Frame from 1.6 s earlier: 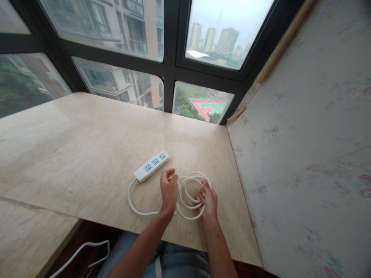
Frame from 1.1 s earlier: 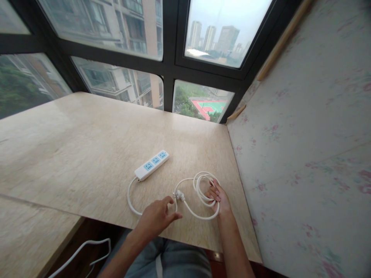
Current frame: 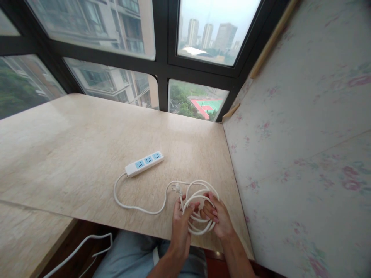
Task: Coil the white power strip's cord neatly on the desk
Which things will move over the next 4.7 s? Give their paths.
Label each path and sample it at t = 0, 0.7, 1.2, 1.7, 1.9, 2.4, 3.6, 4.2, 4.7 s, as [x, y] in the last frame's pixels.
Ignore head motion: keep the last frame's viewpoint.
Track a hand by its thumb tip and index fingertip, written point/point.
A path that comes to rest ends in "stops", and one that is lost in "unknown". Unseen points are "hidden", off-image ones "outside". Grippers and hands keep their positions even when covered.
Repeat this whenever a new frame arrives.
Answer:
left hand: [196, 204]/[187, 196] [186, 200]/[176, 214] [170, 194]/[171, 186] [169, 192]/[175, 179] [172, 191]/[184, 185] [180, 198]/[184, 216] [168, 195]/[173, 200] [180, 194]/[177, 209] [179, 195]/[172, 207]
right hand: [210, 193]/[204, 198] [205, 216]/[205, 223] [200, 218]/[196, 204] [207, 207]/[197, 197] [210, 194]/[194, 192] [206, 215]/[202, 218] [200, 203]/[198, 209] [203, 215]/[192, 213] [194, 208]/[204, 213]

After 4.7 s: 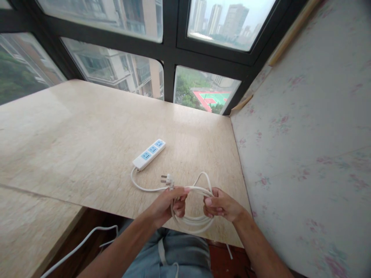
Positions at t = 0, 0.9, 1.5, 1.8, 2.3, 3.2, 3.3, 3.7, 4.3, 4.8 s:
left hand: [190, 189]/[182, 201] [180, 176]/[182, 191] [193, 178]/[191, 195] [189, 178]/[187, 195] [190, 186]/[185, 200] [178, 206]/[170, 223] [179, 208]/[170, 225] [178, 209]/[168, 226] [170, 211]/[159, 230] [165, 213]/[154, 233]
right hand: [205, 202]/[214, 208] [213, 195]/[205, 200] [220, 186]/[216, 184] [214, 192]/[211, 187] [216, 209]/[214, 203] [209, 214]/[208, 207] [205, 208]/[203, 198] [162, 211]/[165, 193] [176, 189]/[175, 188] [203, 167]/[204, 167]

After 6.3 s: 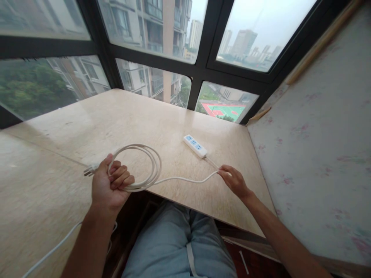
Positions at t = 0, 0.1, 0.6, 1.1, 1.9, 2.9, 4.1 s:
left hand: [114, 158]/[110, 172] [109, 157]/[105, 172] [127, 153]/[120, 165] [134, 150]/[128, 160] [131, 148]/[125, 159] [169, 160]/[157, 169] [187, 163]/[180, 165]
right hand: [221, 174]/[216, 174] [220, 170]/[215, 171] [217, 175]/[218, 179] [218, 179]/[219, 184] [192, 176]/[184, 180] [204, 176]/[198, 175] [187, 170]/[186, 156]

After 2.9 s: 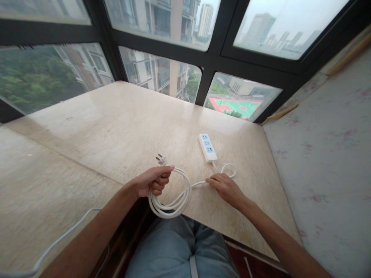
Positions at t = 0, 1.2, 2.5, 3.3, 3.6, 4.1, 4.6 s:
left hand: [174, 167]/[161, 176] [195, 169]/[186, 171] [183, 145]/[186, 162] [176, 176]/[176, 169] [187, 177]/[184, 163] [191, 160]/[191, 158] [188, 147]/[190, 150]
right hand: [214, 184]/[206, 182] [195, 176]/[194, 160] [183, 165]/[181, 157] [192, 157]/[194, 161] [201, 156]/[205, 164] [224, 148]/[220, 161] [215, 157]/[209, 165]

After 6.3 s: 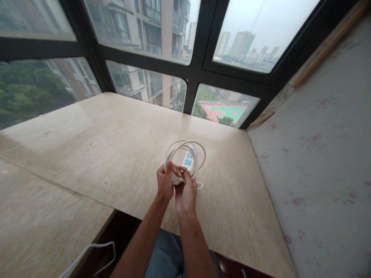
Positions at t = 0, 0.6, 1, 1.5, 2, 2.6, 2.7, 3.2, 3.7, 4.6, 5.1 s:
white power strip with cord: [188, 161] [186, 164] [181, 166] [187, 162] [229, 185] [249, 235] [247, 240] [262, 253] [269, 258] [253, 228] [229, 190]
left hand: [171, 160]/[177, 174] [167, 166]/[170, 179] [153, 158]/[157, 173] [160, 133]/[162, 153] [71, 112]/[59, 131] [57, 134]/[42, 146] [63, 134]/[46, 148] [115, 144]/[99, 157] [148, 163]/[131, 174] [168, 178]/[152, 194] [171, 178]/[158, 194]
right hand: [185, 171]/[183, 170] [182, 173]/[180, 173] [190, 184]/[186, 180] [180, 177]/[173, 164] [225, 185]/[218, 182] [235, 234]/[223, 206] [235, 238]/[219, 214] [259, 246]/[228, 226] [260, 247]/[232, 223] [255, 227]/[239, 217] [225, 181]/[226, 179]

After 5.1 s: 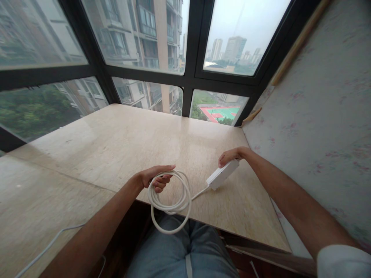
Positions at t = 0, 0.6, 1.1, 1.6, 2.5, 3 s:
white power strip with cord: [223, 174] [207, 167] [203, 163] [203, 166] stops
left hand: [174, 167]/[164, 178] [167, 169]/[157, 178] [174, 171]/[166, 183] [167, 165]/[170, 171] [169, 158]/[173, 162] [181, 154]/[184, 157]
right hand: [220, 169]/[221, 168] [203, 158]/[208, 157] [176, 182]/[174, 167] [172, 175]/[175, 179] [185, 174]/[187, 178] [191, 180]/[192, 175]

